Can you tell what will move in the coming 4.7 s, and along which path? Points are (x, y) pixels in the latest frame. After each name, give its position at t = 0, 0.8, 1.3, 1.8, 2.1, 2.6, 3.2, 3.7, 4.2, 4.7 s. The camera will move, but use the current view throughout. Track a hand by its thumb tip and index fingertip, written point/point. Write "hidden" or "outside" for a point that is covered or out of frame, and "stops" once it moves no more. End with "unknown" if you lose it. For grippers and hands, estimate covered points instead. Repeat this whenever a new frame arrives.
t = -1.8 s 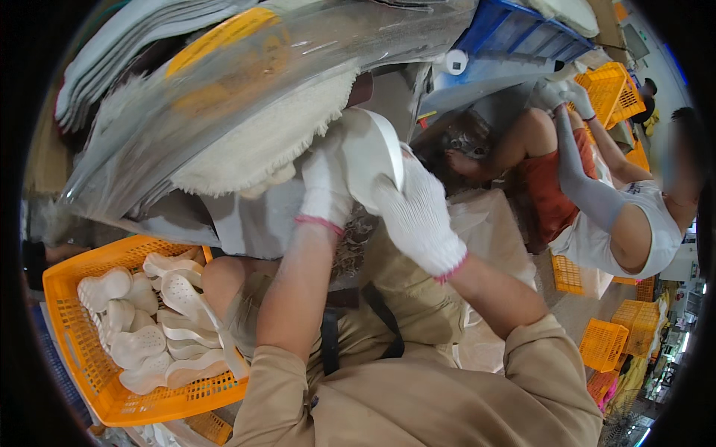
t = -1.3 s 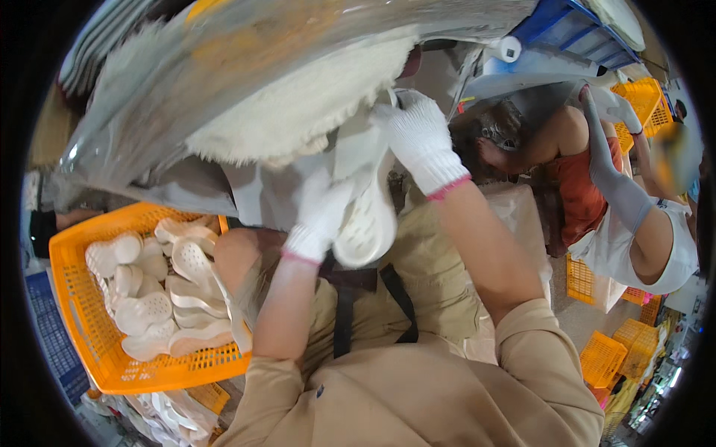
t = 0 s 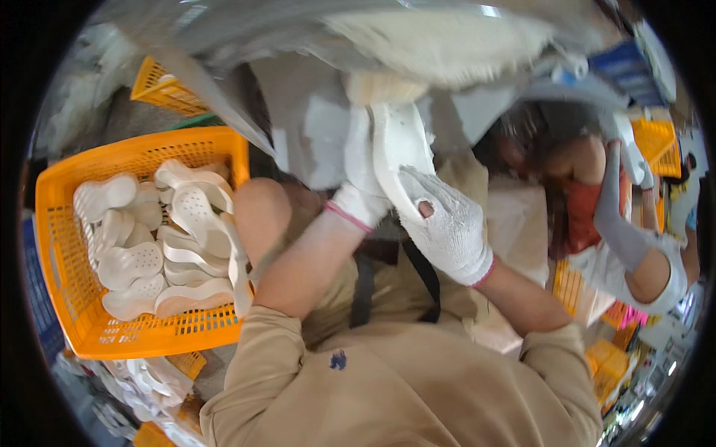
white shoe sole: (401, 154) (381, 126) (388, 161) (394, 156) (375, 122) (371, 130) (378, 114) (420, 170) hidden hidden
white shoe sole: (238, 266) (238, 266) (238, 266) (238, 266) (238, 266) (238, 266) (238, 266) (238, 266) (222, 231) (472, 191)
left hand: (356, 98)/(422, 101) (357, 98)/(386, 106) (358, 89)/(406, 101) (353, 95)/(410, 100) (328, 98)/(381, 91) (339, 112)/(376, 106) (331, 83)/(361, 89) (373, 98)/(395, 96) (256, 261)/(233, 242) (449, 143)/(452, 140)
right hand: (401, 181)/(394, 158) (384, 153)/(393, 145) (371, 175)/(382, 130) (391, 199)/(405, 161) (366, 154)/(388, 126) (347, 152)/(372, 129) (378, 164)/(389, 157) (442, 220)/(437, 193) (504, 245)/(510, 232) (490, 234)/(503, 209)

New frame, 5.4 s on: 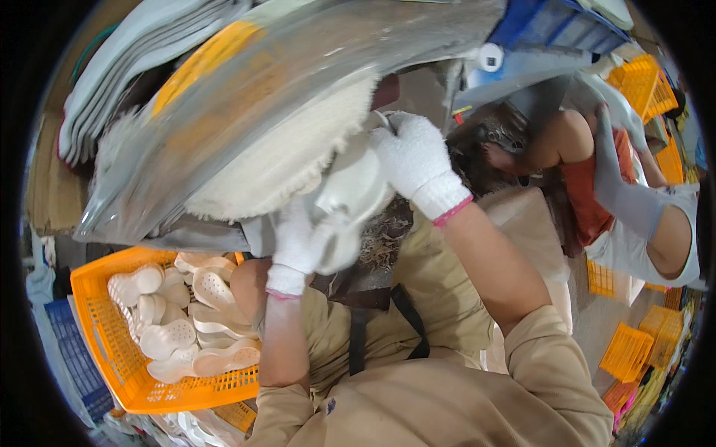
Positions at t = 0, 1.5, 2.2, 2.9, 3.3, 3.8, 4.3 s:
white shoe sole: (352, 196) (318, 228) (318, 197) (335, 234) (321, 209) (324, 235) (324, 195)
left hand: (336, 215)/(309, 198) (293, 175)/(351, 164) (305, 178)/(335, 171) (304, 182)/(350, 184) (308, 183)/(342, 176) (288, 190)/(312, 174) (286, 165)/(322, 159)
right hand: (377, 131)/(382, 132) (330, 245)/(323, 225) (311, 218)/(314, 196) (341, 287)/(351, 254) (300, 241)/(322, 205) (286, 241)/(309, 210) (334, 217)/(347, 212)

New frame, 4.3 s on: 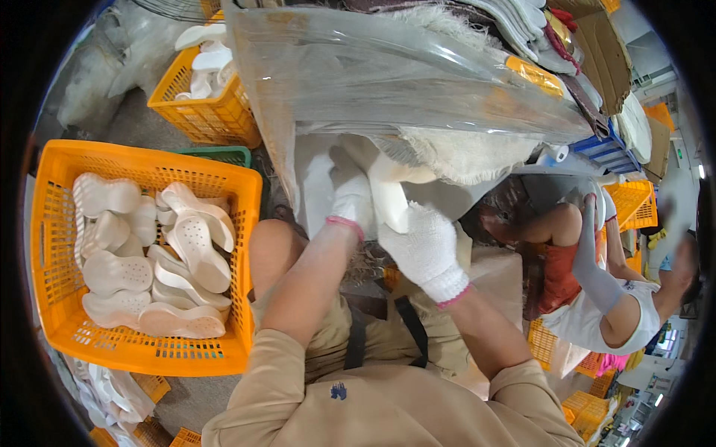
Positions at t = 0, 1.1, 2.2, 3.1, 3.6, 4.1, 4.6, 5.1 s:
white shoe sole: (387, 192) (422, 228) hidden hidden hidden hidden hidden hidden
white shoe sole: (199, 253) (199, 253) (459, 235) (395, 165) (390, 214) (389, 222) (380, 201) (385, 219)
left hand: (343, 148)/(376, 160) (383, 169)/(408, 175) (447, 193)/(450, 188) (415, 157)/(430, 163) (413, 201)/(403, 198) (378, 175)/(410, 182) (381, 173)/(390, 176) (388, 160)/(396, 166)
right hand: (385, 216)/(395, 216) (430, 276)/(429, 252) (484, 282)/(508, 245) (455, 206)/(486, 184) (451, 162)/(453, 158) (421, 255)/(415, 230) (387, 221)/(397, 216) (363, 239)/(365, 207)

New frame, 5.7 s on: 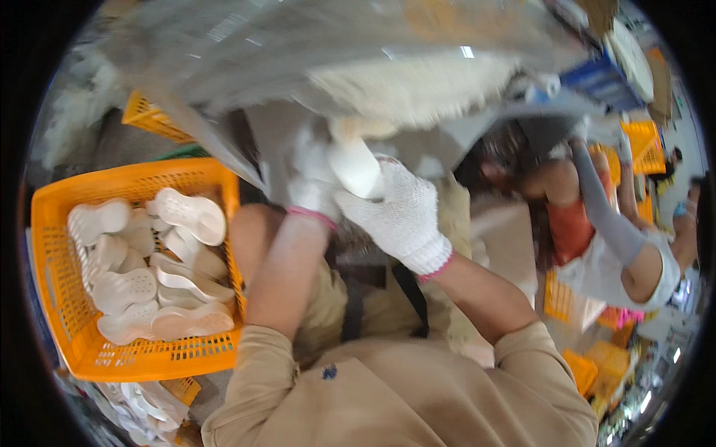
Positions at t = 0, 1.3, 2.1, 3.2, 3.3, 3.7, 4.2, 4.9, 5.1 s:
white shoe sole: (356, 168) (409, 213) hidden hidden hidden hidden hidden hidden hidden
white shoe sole: (191, 322) (191, 322) (206, 317) (451, 155) (429, 135) (388, 186) (387, 120) (380, 187) (364, 152)
left hand: (327, 129)/(348, 129) (346, 143)/(376, 135) (172, 289)/(163, 310) (408, 110)/(412, 108) (381, 95)/(388, 96) (389, 171)/(382, 157) (373, 120)/(358, 125) (344, 131)/(401, 140) (326, 129)/(360, 127)
right hand: (337, 192)/(362, 164) (438, 272)/(430, 250) (492, 239)/(495, 226) (473, 194)/(484, 165) (464, 151)/(463, 135) (424, 112)/(428, 114) (433, 119)/(443, 110) (393, 218)/(387, 201) (367, 176)/(375, 166)

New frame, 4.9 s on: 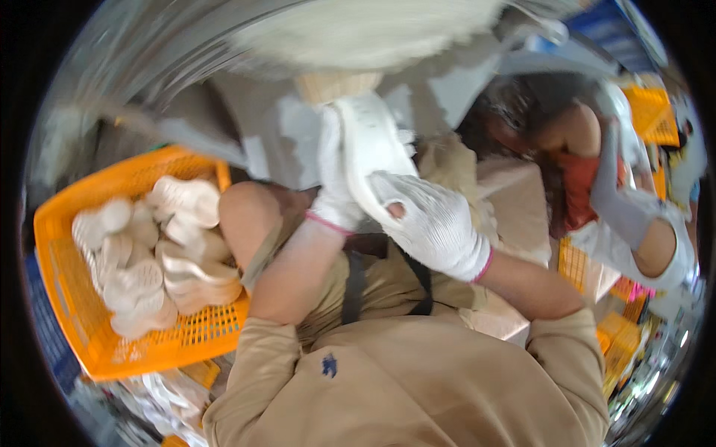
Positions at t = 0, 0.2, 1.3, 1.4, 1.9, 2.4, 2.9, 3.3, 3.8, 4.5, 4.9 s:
white shoe sole: (373, 151) (343, 114) (358, 147) (342, 121) (335, 124) (366, 171) (352, 142) (382, 155) hidden hidden hidden
white shoe sole: (201, 246) (201, 246) (201, 246) (201, 246) (201, 246) (201, 246) (201, 246) (204, 240) (206, 234) (196, 304) (366, 265)
white shoe sole: hidden (177, 235) (177, 235) (177, 235) (177, 235) (177, 235) (177, 235) (186, 228) (193, 224) (198, 272) (182, 215)
left hand: (329, 96)/(393, 99) (310, 96)/(348, 89) (331, 96)/(370, 101) (305, 90)/(343, 87) (318, 105)/(347, 90) (314, 108)/(340, 100) (323, 95)/(348, 90) (335, 98)/(361, 93) (196, 218)/(189, 227) (192, 320)/(177, 294) (346, 220)/(339, 201)
right hand: (385, 184)/(377, 166) (354, 140)/(362, 128) (360, 192)/(372, 153) (338, 158)/(356, 126) (315, 143)/(343, 120) (351, 184)/(355, 135) (375, 194)/(381, 173) (442, 200)/(436, 174) (527, 227)/(531, 211) (205, 339)/(173, 274) (386, 188)/(375, 165)

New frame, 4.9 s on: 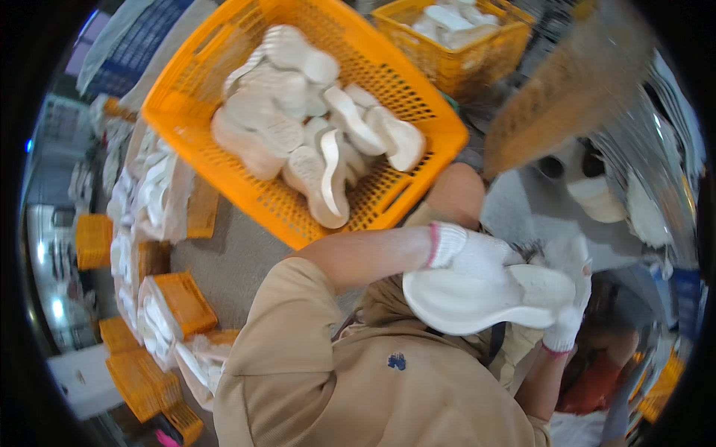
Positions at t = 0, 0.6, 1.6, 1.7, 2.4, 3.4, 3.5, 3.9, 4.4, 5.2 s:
white shoe sole: (492, 297) (602, 249) (579, 230) (577, 236) (562, 216) (543, 242) (546, 238) (560, 214) (543, 257) (551, 262)
left hand: (500, 261)/(501, 247) (590, 201)/(583, 206) (559, 214)/(556, 206) (556, 219)/(555, 216) (552, 173)/(569, 202) (549, 200)/(559, 222) (547, 197)/(555, 217) (531, 178)/(555, 198) (530, 182)/(553, 193) (556, 190)/(568, 200)
right hand: (565, 268)/(567, 252) (607, 266)/(613, 256) (616, 228)/(610, 231) (612, 219)/(603, 225) (555, 234)/(563, 222) (522, 271)/(546, 259) (531, 259)/(552, 251) (549, 216)/(564, 219) (550, 234)/(552, 222) (534, 309)/(537, 297)

